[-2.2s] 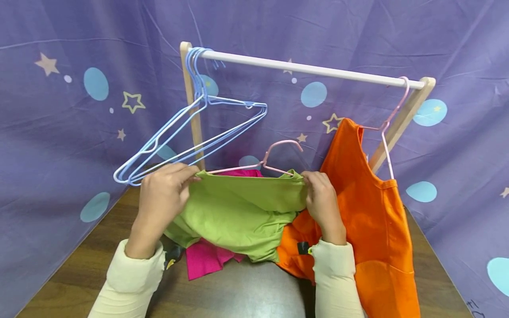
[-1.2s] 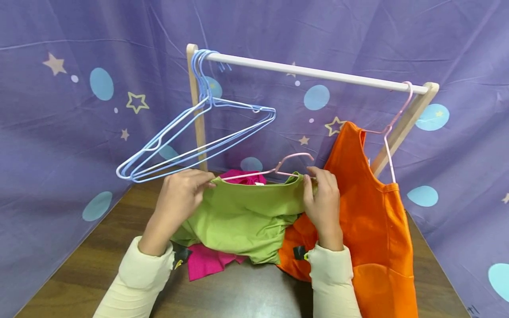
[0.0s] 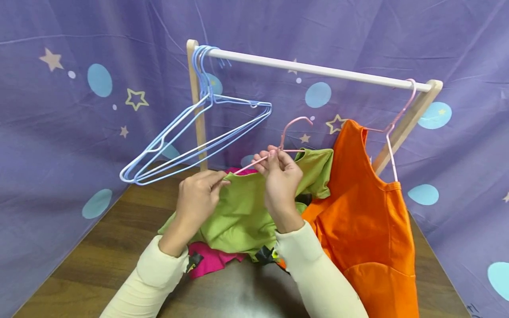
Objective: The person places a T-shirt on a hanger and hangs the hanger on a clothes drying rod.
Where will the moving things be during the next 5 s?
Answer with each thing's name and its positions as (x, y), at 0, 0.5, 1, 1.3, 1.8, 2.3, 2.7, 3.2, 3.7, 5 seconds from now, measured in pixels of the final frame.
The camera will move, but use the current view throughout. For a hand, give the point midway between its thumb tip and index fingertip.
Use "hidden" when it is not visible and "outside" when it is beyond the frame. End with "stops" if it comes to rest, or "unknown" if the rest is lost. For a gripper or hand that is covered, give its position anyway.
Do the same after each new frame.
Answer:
green T-shirt: (245, 210) (245, 213) (258, 213) (270, 215) (311, 227) (352, 209) (349, 212) (349, 216) (351, 216) (353, 231)
pink hanger: (281, 150) (281, 142) (294, 120) (313, 110) (360, 85) (379, 94) (376, 107) (374, 123) (376, 126) (377, 129)
left hand: (223, 178) (231, 183) (215, 174) (195, 160) (166, 148) (162, 147) (161, 148) (160, 148) (154, 146) (175, 155)
right hand: (263, 149) (267, 142) (280, 122) (297, 111) (345, 88) (365, 97) (365, 110) (366, 128) (369, 133) (352, 134)

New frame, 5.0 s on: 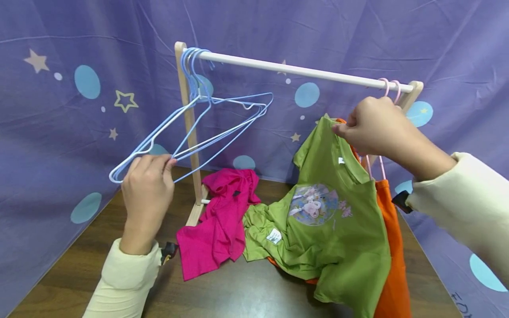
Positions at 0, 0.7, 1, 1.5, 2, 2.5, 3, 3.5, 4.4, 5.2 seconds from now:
blue hanger: (211, 124) (218, 122) (217, 123) (219, 123) (220, 121) (215, 113) (230, 130) (241, 147) (239, 154) (237, 156)
left hand: (166, 156) (178, 161) (181, 163) (183, 164) (183, 165) (173, 162) (181, 170) (189, 178) (189, 181) (186, 182)
right hand: (341, 134) (281, 140) (265, 148) (258, 164) (248, 175) (242, 180) (233, 182) (245, 186) (268, 184) (249, 192)

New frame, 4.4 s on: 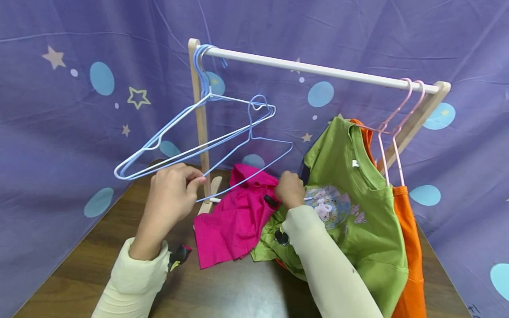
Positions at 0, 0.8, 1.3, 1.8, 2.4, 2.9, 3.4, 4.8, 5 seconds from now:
left hand: (198, 179) (195, 180) (195, 181) (196, 178) (199, 177) (194, 178) (190, 178) (183, 190) (184, 192)
right hand: (276, 184) (257, 191) (257, 191) (265, 171) (258, 178) (247, 184) (258, 169) (298, 153) (297, 154)

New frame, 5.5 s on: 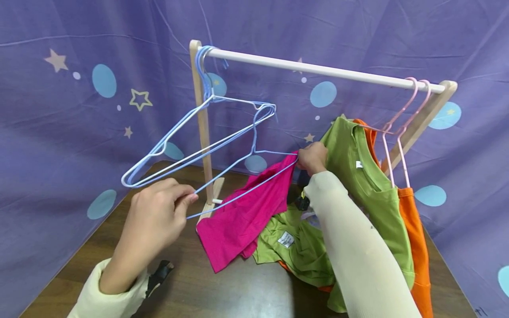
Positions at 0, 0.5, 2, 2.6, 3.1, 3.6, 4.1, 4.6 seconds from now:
left hand: (189, 196) (193, 201) (206, 198) (195, 192) (193, 190) (193, 189) (197, 190) (199, 188)
right hand: (297, 156) (298, 155) (277, 147) (283, 157) (272, 156) (267, 154) (263, 153) (257, 149)

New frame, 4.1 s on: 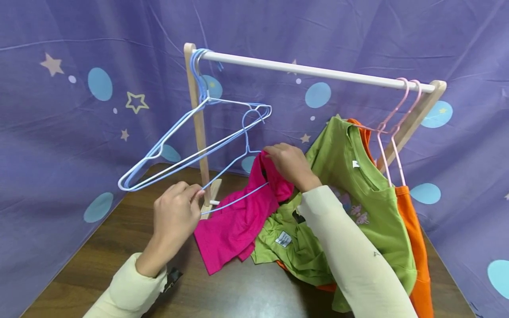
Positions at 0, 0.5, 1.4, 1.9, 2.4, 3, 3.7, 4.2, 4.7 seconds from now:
blue hanger: (247, 165) (250, 164) (254, 164) (255, 164) (256, 165) (261, 164) (266, 162) (273, 159) (276, 158)
magenta T-shirt: (243, 210) (242, 209) (250, 207) (247, 197) (246, 197) (248, 190) (259, 192) (253, 200) (251, 199)
left hand: (194, 191) (196, 189) (237, 184) (267, 210) (267, 211) (260, 202) (247, 206) (234, 201) (229, 199)
right hand: (259, 153) (253, 150) (263, 148) (265, 150) (265, 150) (269, 150) (277, 151) (282, 154) (287, 153)

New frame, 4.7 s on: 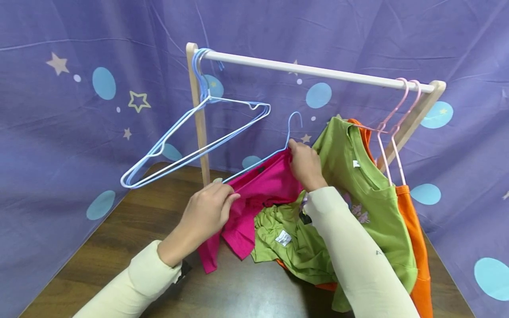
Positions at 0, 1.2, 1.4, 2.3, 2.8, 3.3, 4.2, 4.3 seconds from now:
blue hanger: (277, 157) (272, 152) (275, 150) (277, 150) (273, 150) (263, 152) (261, 144) (260, 142)
magenta T-shirt: (251, 198) (244, 190) (242, 190) (242, 190) (241, 191) (238, 192) (239, 186) (239, 186)
left hand: (230, 197) (222, 172) (214, 167) (209, 176) (210, 171) (201, 166) (192, 157) (191, 156)
right hand: (288, 153) (279, 147) (281, 146) (283, 145) (279, 145) (265, 152) (280, 150) (285, 151)

